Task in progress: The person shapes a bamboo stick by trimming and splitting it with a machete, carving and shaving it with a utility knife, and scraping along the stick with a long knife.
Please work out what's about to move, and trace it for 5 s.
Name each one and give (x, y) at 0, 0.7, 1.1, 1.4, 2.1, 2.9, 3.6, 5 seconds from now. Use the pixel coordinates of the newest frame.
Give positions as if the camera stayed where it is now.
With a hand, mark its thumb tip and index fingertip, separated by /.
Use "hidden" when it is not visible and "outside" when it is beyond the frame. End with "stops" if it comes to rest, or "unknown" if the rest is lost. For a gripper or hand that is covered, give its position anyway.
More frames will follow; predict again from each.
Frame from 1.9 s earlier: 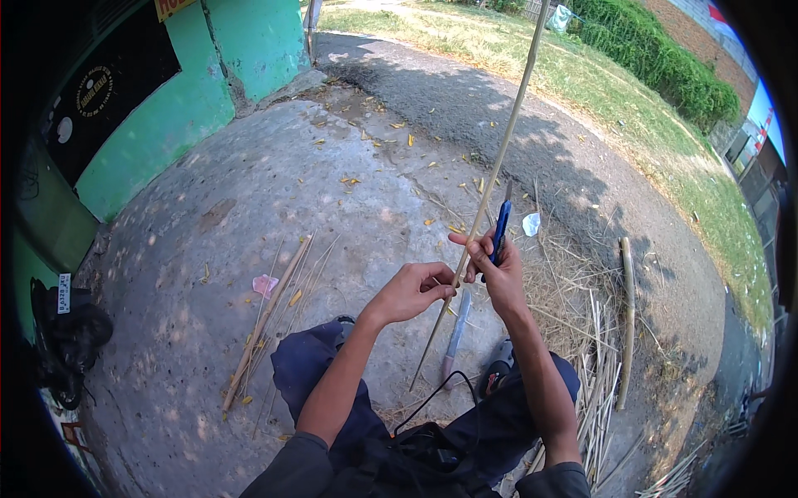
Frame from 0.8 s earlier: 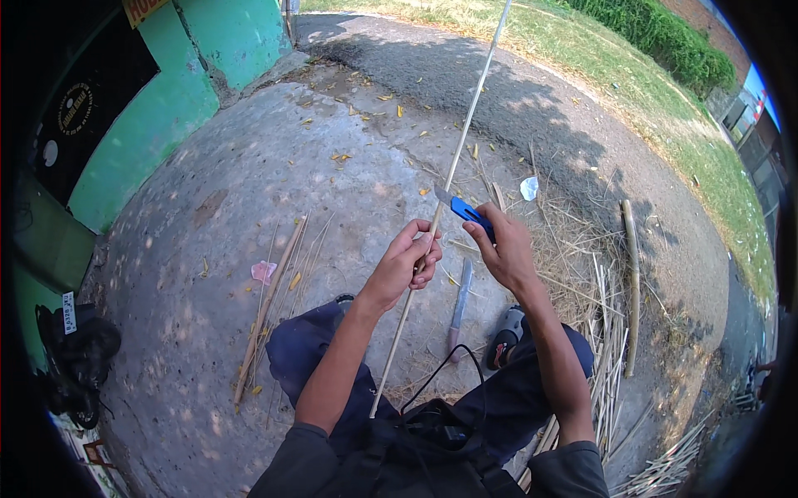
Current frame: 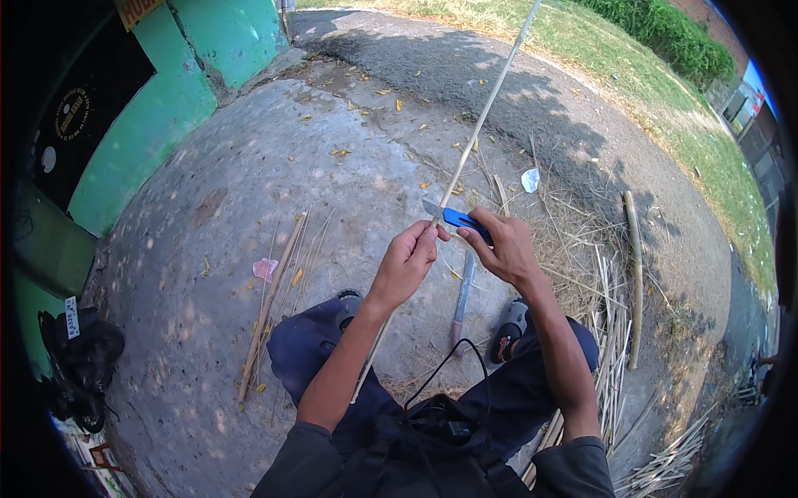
long thin bamboo stick: (446, 197) (456, 204) (469, 202) (481, 195) (478, 199) (406, 230) (398, 235) (399, 240)
blue utility knife: (463, 220) (492, 186) (512, 181) (542, 183) (557, 179) (461, 212) (480, 194) (499, 188)
left hand: (434, 228)/(447, 240) (440, 237)/(445, 251) (445, 248)/(448, 261) (456, 229)/(454, 241) (471, 213)/(461, 196) (424, 221)/(418, 226) (417, 220)/(414, 232) (414, 231)/(410, 239)
right hand: (460, 232)/(471, 224) (490, 194)/(501, 197) (509, 188)/(518, 192) (527, 181)/(529, 191) (524, 180)/(517, 188) (461, 221)/(473, 226) (480, 204)/(493, 215) (496, 197)/(506, 208)

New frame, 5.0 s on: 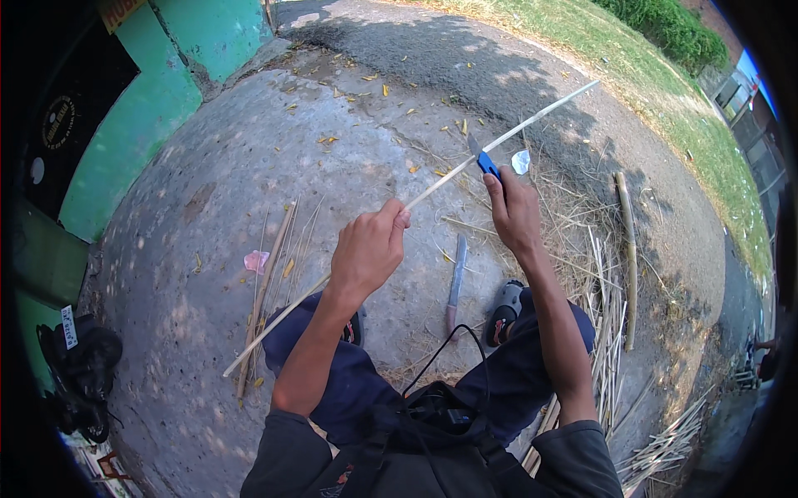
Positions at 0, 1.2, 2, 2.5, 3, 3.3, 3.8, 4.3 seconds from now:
long thin bamboo stick: (389, 224) (388, 228) (379, 220) (370, 247) (373, 246) (374, 247) (383, 253) (367, 246)
blue utility knife: (490, 168) (527, 141) (553, 160) (500, 183) (493, 173) (500, 173) (508, 173) (494, 177)
left hand: (404, 214)/(400, 222) (404, 218)/(398, 233) (392, 218)/(382, 223) (427, 227)/(415, 194) (410, 218)/(403, 216) (406, 215)/(405, 216) (419, 224)/(409, 218) (403, 213)/(399, 228)
right hand: (487, 177)/(498, 189) (527, 148)/(528, 161) (527, 149)/(536, 151) (471, 176)/(483, 185) (465, 173)/(478, 179) (464, 176)/(479, 180) (472, 176)/(490, 181) (474, 172)/(482, 187)

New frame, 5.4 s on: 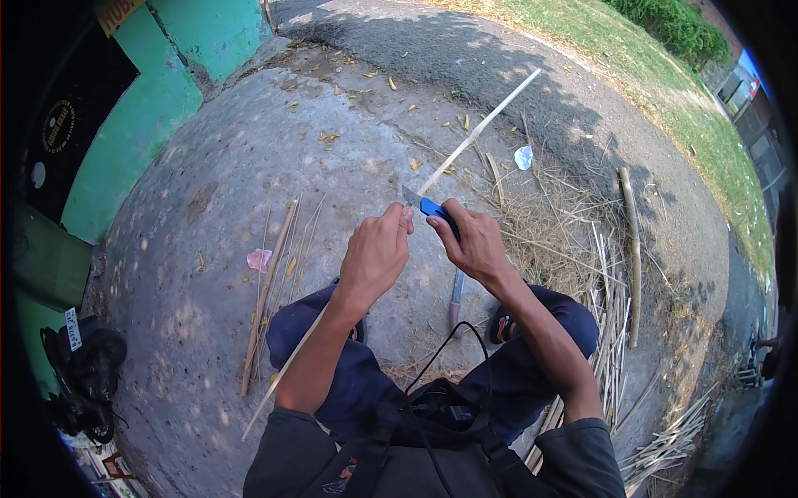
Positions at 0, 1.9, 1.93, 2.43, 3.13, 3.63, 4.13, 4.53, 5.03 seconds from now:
long thin bamboo stick: (372, 247) (376, 253) (376, 253) (372, 257) (367, 267) (377, 265) (380, 278) (364, 278) (365, 277)
blue utility knife: (435, 210) (498, 162) (498, 162) (493, 162) (574, 143) (560, 154) (526, 166) (480, 180) (453, 206)
left hand: (409, 212)/(403, 228) (415, 224)/(405, 229) (414, 223)/(404, 228) (413, 219)/(412, 226) (405, 233)/(406, 246) (416, 241)/(414, 251) (437, 241)/(423, 223) (413, 226)/(412, 229) (414, 222)/(414, 227)
right hand: (430, 221)/(448, 219) (496, 162)/(501, 173) (495, 163)/(501, 173) (490, 167)/(501, 181) (573, 142)/(569, 161) (540, 147)/(533, 152) (500, 165)/(494, 175) (476, 188)/(475, 194) (446, 216)/(465, 220)

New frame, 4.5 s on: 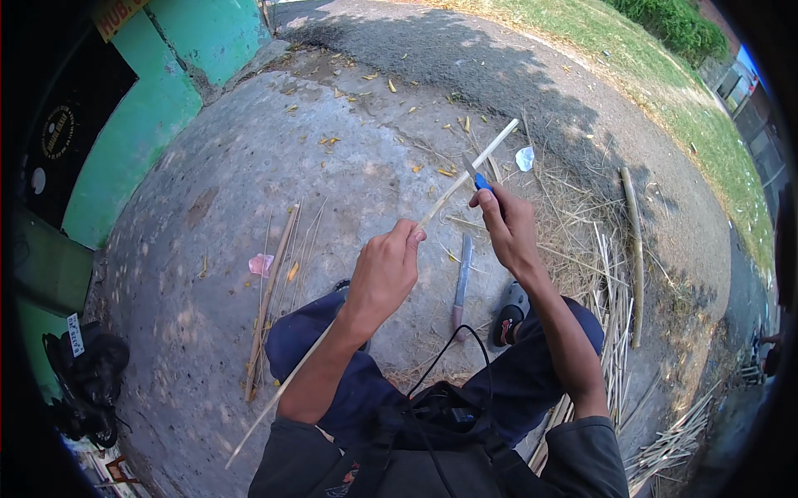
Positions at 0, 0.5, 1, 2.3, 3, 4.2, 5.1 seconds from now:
long thin bamboo stick: (368, 286) (369, 285) (367, 287) (363, 285) (362, 287) (358, 299) (362, 293)
blue utility knife: (483, 186) (456, 212) (460, 208) (486, 188) (450, 215) (527, 158) (467, 211)
left hand: (416, 234)/(415, 236) (417, 230)/(417, 234) (418, 231)/(415, 237) (413, 230)/(410, 235) (414, 228)/(412, 238) (415, 241)/(414, 253) (421, 230)/(420, 245)
right hand: (479, 195)/(478, 200) (449, 223)/(468, 226) (456, 213)/(477, 219) (484, 193)/(493, 194) (443, 223)/(461, 223) (522, 162)/(526, 174) (462, 217)/(477, 220)

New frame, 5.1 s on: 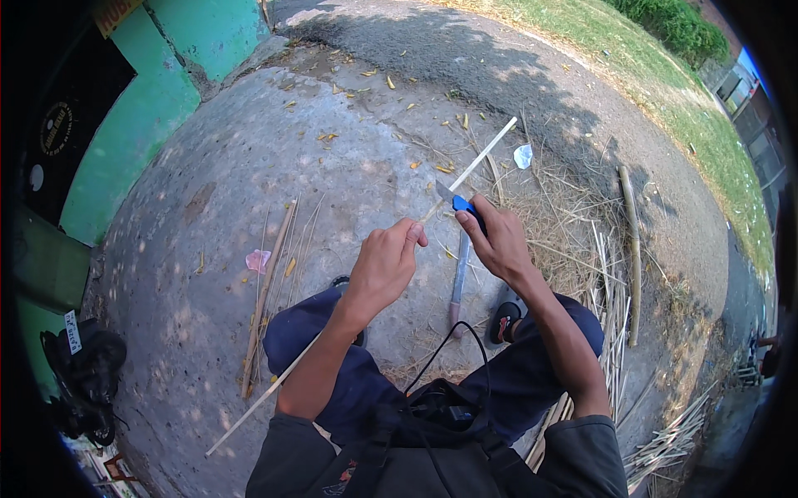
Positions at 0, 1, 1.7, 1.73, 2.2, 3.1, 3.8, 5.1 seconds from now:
long thin bamboo stick: (359, 289) (356, 288) (352, 292) (352, 292) (349, 304) (363, 285) (361, 285) (366, 280)
blue utility knife: (465, 207) (450, 212) (462, 196) (461, 196) (525, 154) (454, 214) (454, 212) (462, 192)
right hand: (461, 213)/(475, 217) (444, 221)/(463, 223) (456, 202)/(473, 206) (457, 200)/(473, 205) (522, 156)/(526, 174) (449, 223)/(465, 220) (448, 220)/(464, 219) (457, 198)/(471, 201)

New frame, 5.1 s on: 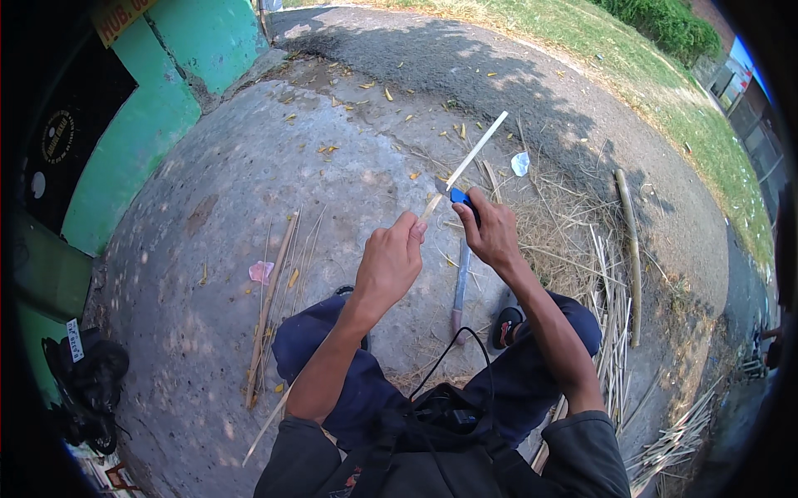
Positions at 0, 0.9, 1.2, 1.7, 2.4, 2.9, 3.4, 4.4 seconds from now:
long thin bamboo stick: (370, 285) (369, 295) (361, 303) (369, 301) stops
blue utility knife: (461, 199) (508, 163) (567, 165) (563, 162) (563, 164) (562, 165) (561, 165) (552, 167)
left hand: (421, 224)/(415, 235) (424, 236)/(415, 248) (417, 249)/(409, 262) (425, 246)/(422, 262) (435, 257)/(426, 263) (436, 260)/(424, 263) (438, 259)/(426, 257) (435, 253)/(422, 254)
right hand: (456, 205)/(470, 208) (502, 166)/(509, 180) (569, 155)/(570, 178) (546, 152)/(539, 157) (538, 159)/(537, 159) (537, 161)/(536, 159) (533, 165)/(536, 160) (521, 170)/(528, 158)

